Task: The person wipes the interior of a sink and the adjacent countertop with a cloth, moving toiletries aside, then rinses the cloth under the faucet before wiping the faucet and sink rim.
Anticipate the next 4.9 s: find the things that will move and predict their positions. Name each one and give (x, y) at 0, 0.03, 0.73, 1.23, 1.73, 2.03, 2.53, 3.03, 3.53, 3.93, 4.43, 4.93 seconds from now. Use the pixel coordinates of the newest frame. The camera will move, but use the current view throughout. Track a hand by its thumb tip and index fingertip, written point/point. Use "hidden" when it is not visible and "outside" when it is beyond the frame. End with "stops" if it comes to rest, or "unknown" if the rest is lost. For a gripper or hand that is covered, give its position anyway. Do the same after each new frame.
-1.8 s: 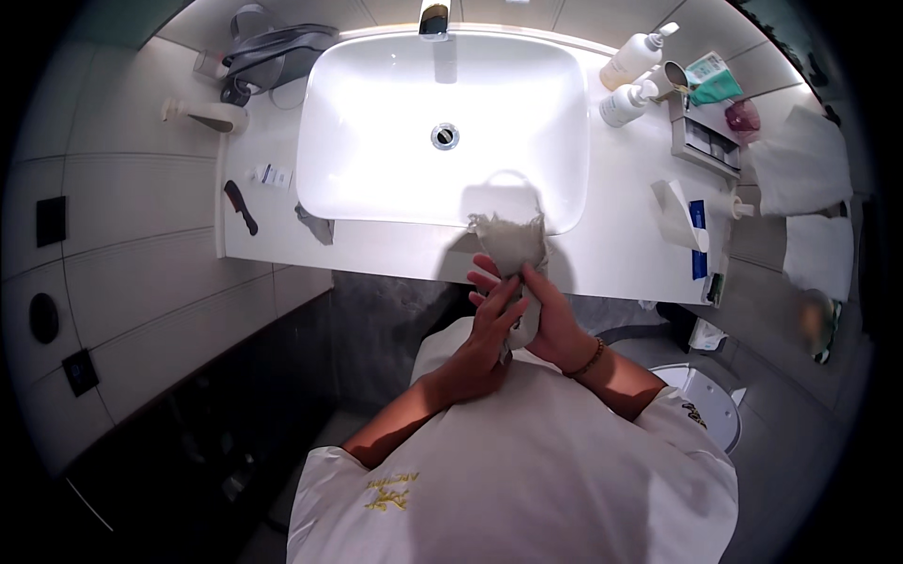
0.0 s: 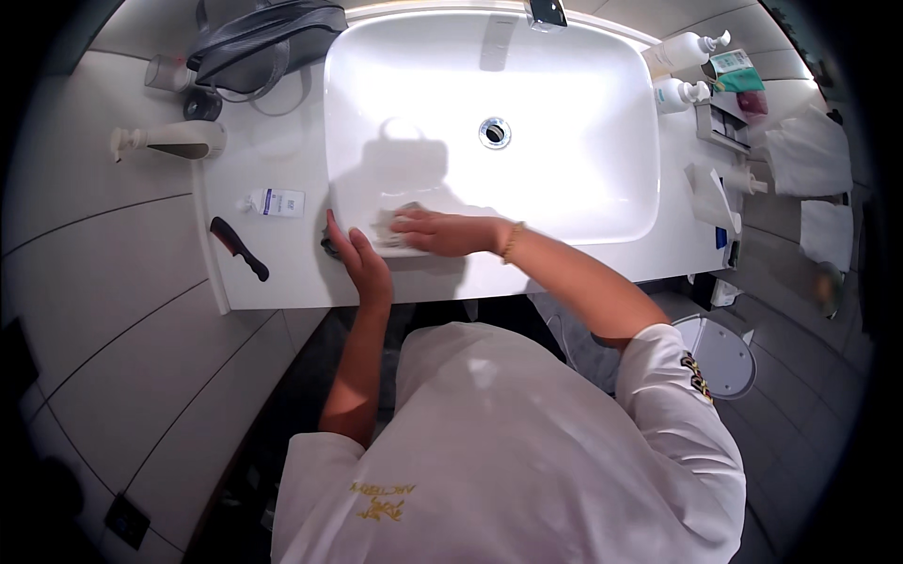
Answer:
off-white cleaning cloth: (397, 227) (385, 226) (440, 221) (393, 165) (425, 94) (501, 88) (565, 90) (537, 64) (389, 118) (414, 126) (438, 182) (414, 208)
left hand: (351, 226)/(328, 207) (350, 227)/(329, 207) (345, 233)/(326, 213) (348, 238)/(326, 218) (342, 237)/(321, 217) (341, 237)/(317, 218) (342, 236)/(320, 214) (343, 240)/(322, 220) (343, 243)/(325, 222) (345, 241)/(328, 220) stops
right hand: (409, 237)/(395, 224) (398, 239)/(384, 223) (461, 229)/(437, 217) (413, 183)/(382, 171) (446, 104)/(425, 84) (520, 104)/(497, 81) (570, 105)/(559, 82) (514, 62)/(543, 44) (415, 131)/(386, 127) (444, 141)/(412, 136) (461, 188)/(432, 188) (441, 209)/(411, 205)

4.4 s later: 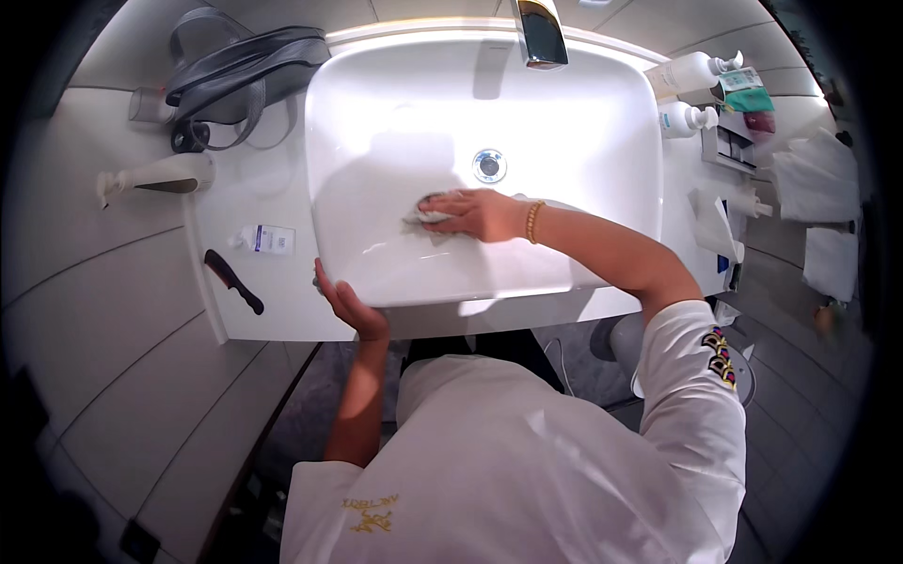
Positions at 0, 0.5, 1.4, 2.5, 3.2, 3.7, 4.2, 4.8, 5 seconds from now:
off-white cleaning cloth: (432, 216) (407, 244) (522, 246) (455, 118) (553, 119) (461, 170) (474, 228) (520, 161) (530, 149)
right hand: (456, 221)/(426, 221) (434, 244)/(404, 241) (539, 253)/(514, 258) (482, 133)/(459, 125) (572, 140)/(542, 121) (495, 184)/(463, 179) (501, 215)/(473, 218) (532, 174)/(514, 167) (540, 168)/(520, 159)

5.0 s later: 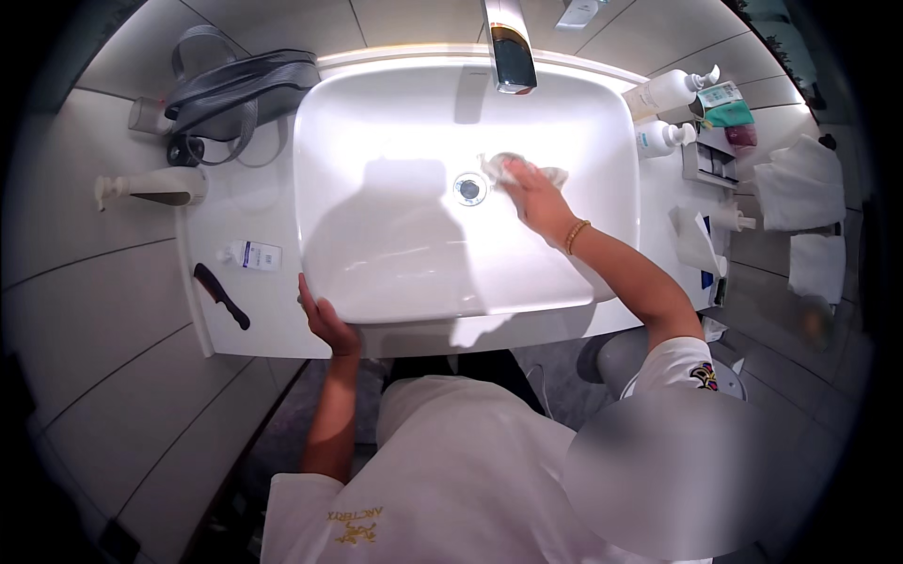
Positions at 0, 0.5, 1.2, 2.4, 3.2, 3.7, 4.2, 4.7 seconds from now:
off-white cleaning cloth: (511, 173) (515, 197) (505, 170) (455, 155) (493, 99) (590, 110) (584, 252) (560, 121)
left hand: (317, 296)/(300, 270) (372, 216)/(372, 203) (414, 179)/(428, 149) (318, 149)/(318, 107) unknown
right hand: (520, 192)/(501, 183) (528, 202)/(510, 186) (523, 183)/(505, 164) (479, 165)/(463, 156) (515, 101)/(491, 89) (606, 134)/(594, 119) (606, 257)/(587, 246) (568, 143)/(565, 139)

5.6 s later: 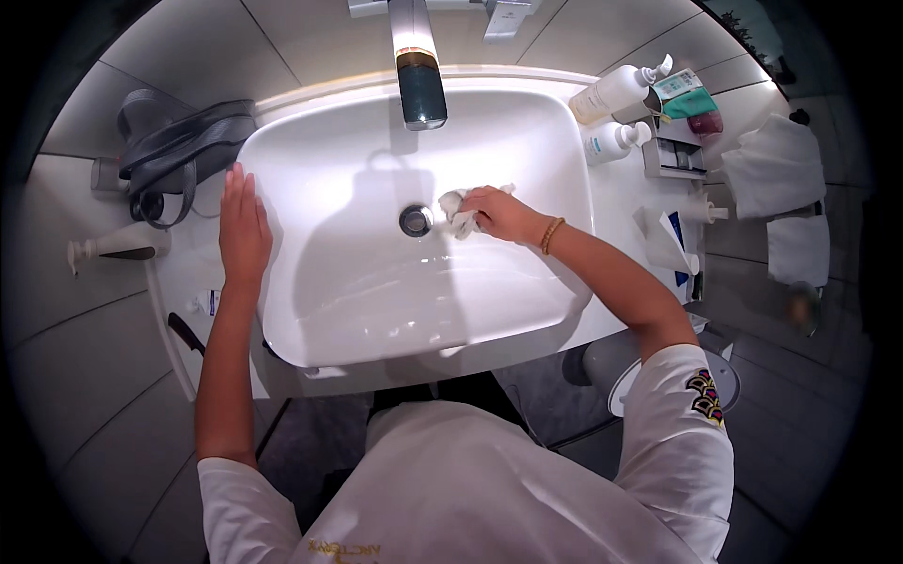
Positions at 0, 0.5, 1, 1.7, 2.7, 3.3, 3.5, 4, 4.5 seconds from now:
off-white cleaning cloth: (463, 210) (441, 257) (456, 180) (407, 287) (427, 298) (319, 190) (308, 222) (345, 347) (540, 293)
right hand: (480, 210)/(460, 203) (468, 248)/(448, 244) (472, 185)/(456, 173) (423, 288)/(390, 273) (443, 298)/(408, 292) (336, 185)/(302, 170) (321, 223)/(296, 194) (359, 346)/(336, 341) (547, 304)/(535, 289)

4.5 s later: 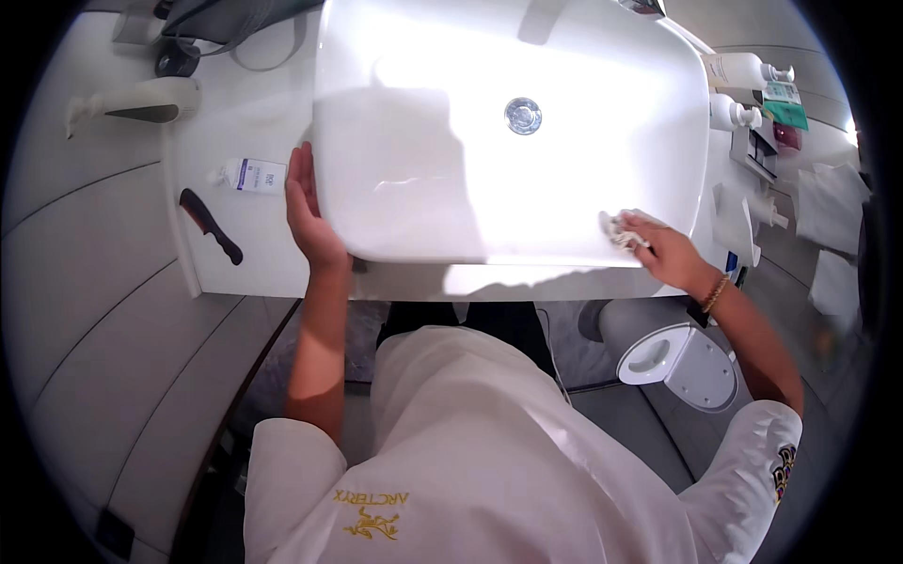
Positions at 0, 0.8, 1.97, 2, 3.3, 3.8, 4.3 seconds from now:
off-white cleaning cloth: (624, 231) (362, 247) (500, 75) (505, 67) (431, 17) (419, 193) (370, 64)
left hand: (287, 175)/(299, 144) (285, 177)/(305, 143) (291, 179)/(307, 146) (292, 179)/(307, 146) (296, 189)/(315, 154) (294, 189)/(312, 152) (325, 245)/(336, 210)
right hand: (629, 244)/(618, 226) (402, 256)/(386, 221) (526, 95)/(497, 68) (526, 87)/(499, 59) (449, 26)/(432, 9) (445, 177)/(422, 180) (376, 72)/(372, 49)

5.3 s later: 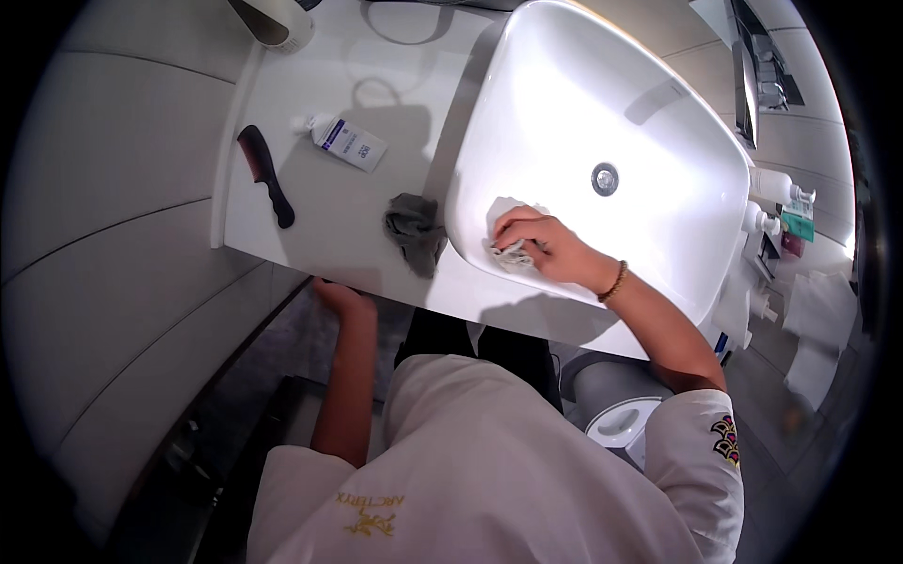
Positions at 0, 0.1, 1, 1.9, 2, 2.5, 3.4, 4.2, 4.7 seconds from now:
off-white cleaning cloth: (512, 245) (531, 249) (600, 319) (495, 290) (579, 293) (558, 288) (523, 294) (567, 298) (597, 314)
left hand: (317, 260)/(330, 242) (317, 255)/(331, 237) (299, 259)/(314, 247) (303, 251)/(306, 247) (305, 249)/(307, 247) (312, 249)/(304, 250) (300, 247)/(301, 244) (303, 251)/(302, 252) (306, 240)/(298, 242)
right hand: (529, 243)/(501, 245) (547, 246)/(522, 248) (596, 343)/(596, 335) (494, 287)/(509, 263) (575, 292)/(597, 278) (558, 288)/(580, 272) (525, 296)/(543, 274) (564, 296)/(587, 279) (597, 314)/(621, 305)

